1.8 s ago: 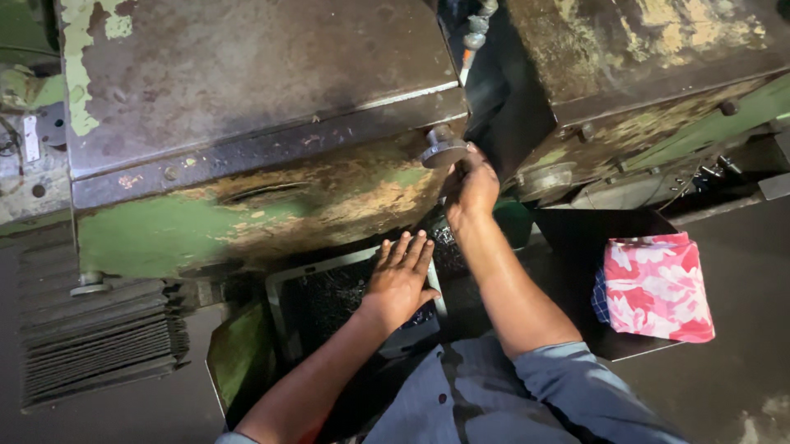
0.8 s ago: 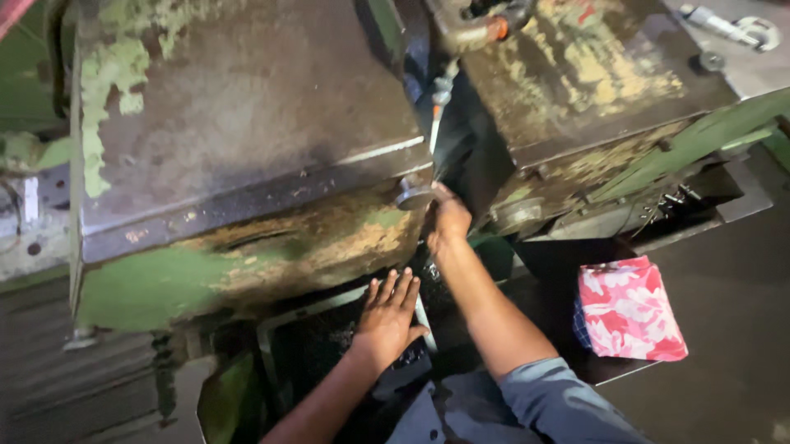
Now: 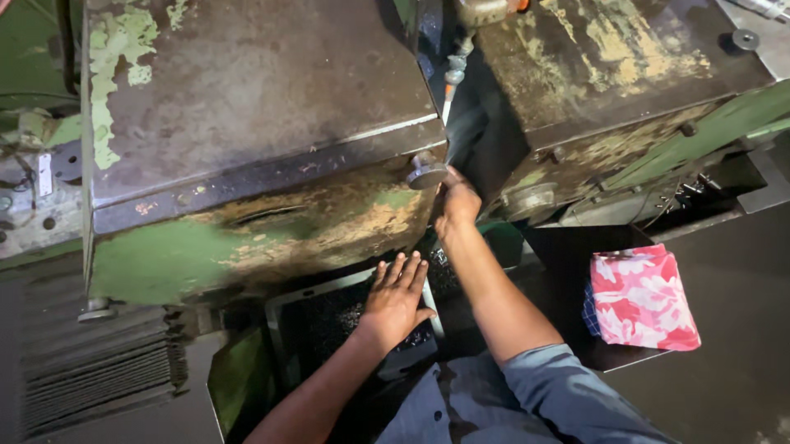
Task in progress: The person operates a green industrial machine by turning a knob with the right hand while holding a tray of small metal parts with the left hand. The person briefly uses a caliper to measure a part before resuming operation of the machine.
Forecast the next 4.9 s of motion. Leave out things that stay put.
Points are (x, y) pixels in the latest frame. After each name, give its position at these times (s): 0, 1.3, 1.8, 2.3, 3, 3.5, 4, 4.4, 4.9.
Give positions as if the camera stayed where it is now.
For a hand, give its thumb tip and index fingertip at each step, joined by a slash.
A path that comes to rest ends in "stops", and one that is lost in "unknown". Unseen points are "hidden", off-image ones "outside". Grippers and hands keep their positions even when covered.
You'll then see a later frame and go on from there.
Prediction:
right hand: (444, 173)/(440, 163) (456, 184)/(445, 172) (456, 174)/(446, 167) (452, 173)/(446, 166) (454, 173)/(449, 167) (454, 175)/(451, 168) (454, 174)/(451, 169) (455, 177)/(447, 173) (454, 183)/(447, 173)

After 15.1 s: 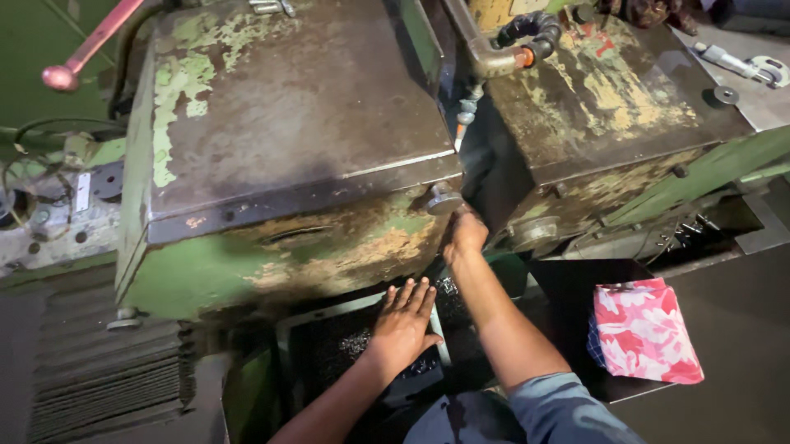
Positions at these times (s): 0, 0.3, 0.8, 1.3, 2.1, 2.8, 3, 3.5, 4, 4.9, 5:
small metal pin: hidden hidden hidden hidden hidden (448, 305) (453, 313) (441, 312) (429, 318) (442, 327) (442, 328)
round steel ring gauge: (725, 95) (725, 95) (725, 95) (725, 95) (725, 95) (725, 95) (725, 95) (725, 95) (725, 95) (725, 95) (695, 117)
left hand: (440, 341)/(431, 287) (439, 343)/(431, 289) (439, 343)/(430, 290) (438, 341)/(429, 289) (438, 343)/(429, 289) (452, 330)/(448, 301) (456, 323)/(449, 309) (448, 319)/(435, 310) (432, 323)/(424, 317) (444, 336)/(441, 322) (444, 335)/(438, 320)
right hand: (455, 202)/(452, 196) (455, 202)/(452, 197) (455, 205)/(454, 199) (457, 203)/(451, 198) (458, 203)/(456, 199) (457, 300)/(452, 297) (463, 311)/(459, 314) (492, 298)/(462, 285) (470, 305)/(467, 302) (601, 240)/(581, 211) (697, 127)/(693, 102)

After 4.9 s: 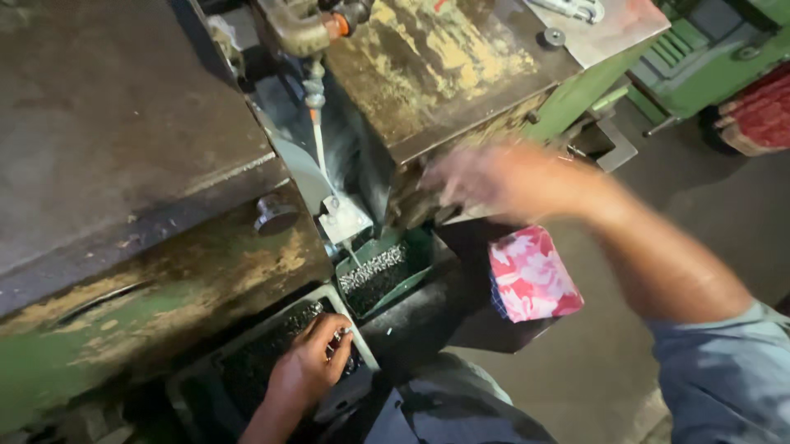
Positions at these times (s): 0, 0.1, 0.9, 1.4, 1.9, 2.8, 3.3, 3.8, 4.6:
small metal pin: (347, 331) (348, 330) (343, 294) (341, 304) (337, 312) (344, 311) (340, 316) (354, 323) (350, 307)
round steel ring gauge: (553, 37) (533, 61) (350, 284) (352, 299) (355, 300) (351, 307) (372, 280) hidden hidden
silver micrometer: (568, 7) (568, 7) (568, 7) (568, 7) (568, 7) (568, 7) (568, 7) (568, 7) (462, 147)
left hand: (350, 339)/(345, 325) (352, 337)/(343, 324) (341, 304)/(340, 290) (338, 314)/(338, 301) (338, 323)/(328, 310) (342, 319)/(340, 310) (339, 326)/(336, 318) (351, 335)/(344, 327) (342, 314)/(347, 302)
right hand: (472, 201)/(448, 176) (531, 68)/(522, 42) (366, 296)/(345, 274) (366, 311)/(346, 287) (368, 312)/(349, 291) (365, 321)/(350, 297) (386, 293)/(371, 269) (549, 11)/outside (490, 123)/(485, 113)

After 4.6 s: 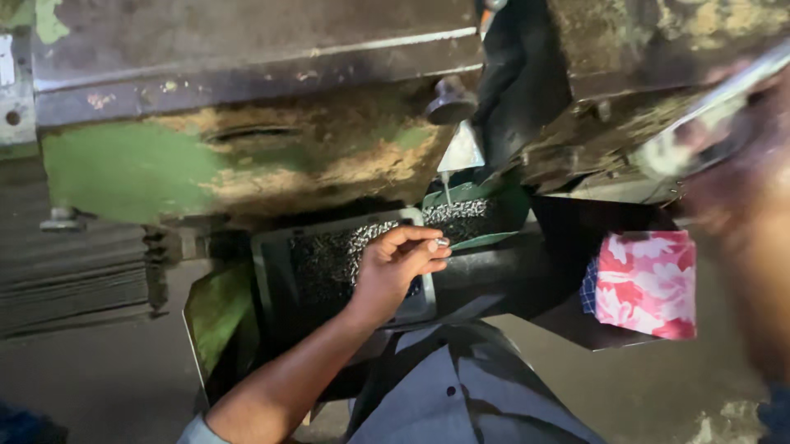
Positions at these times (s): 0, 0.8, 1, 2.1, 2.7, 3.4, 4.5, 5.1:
small metal pin: (442, 242) (452, 252) (453, 254) (450, 254) (451, 254) (453, 254) hidden hidden
silver micrometer: (710, 113) (468, 216) (469, 218) (468, 218) (470, 218) (471, 219) hidden hidden
left hand: (433, 245)/(439, 235) (443, 257)/(448, 244) (443, 260)/(449, 247) (442, 259)/(445, 248) (443, 259)/(447, 247) (445, 257)/(448, 251) (282, 308)/(280, 281) (262, 330)/(253, 360)
right hand: (725, 102)/(716, 89) (491, 191)/(472, 181) (494, 193)/(467, 188) (488, 194)/(470, 191) (489, 195)/(470, 193) (490, 196)/(463, 195) outside (454, 205)/(449, 190)

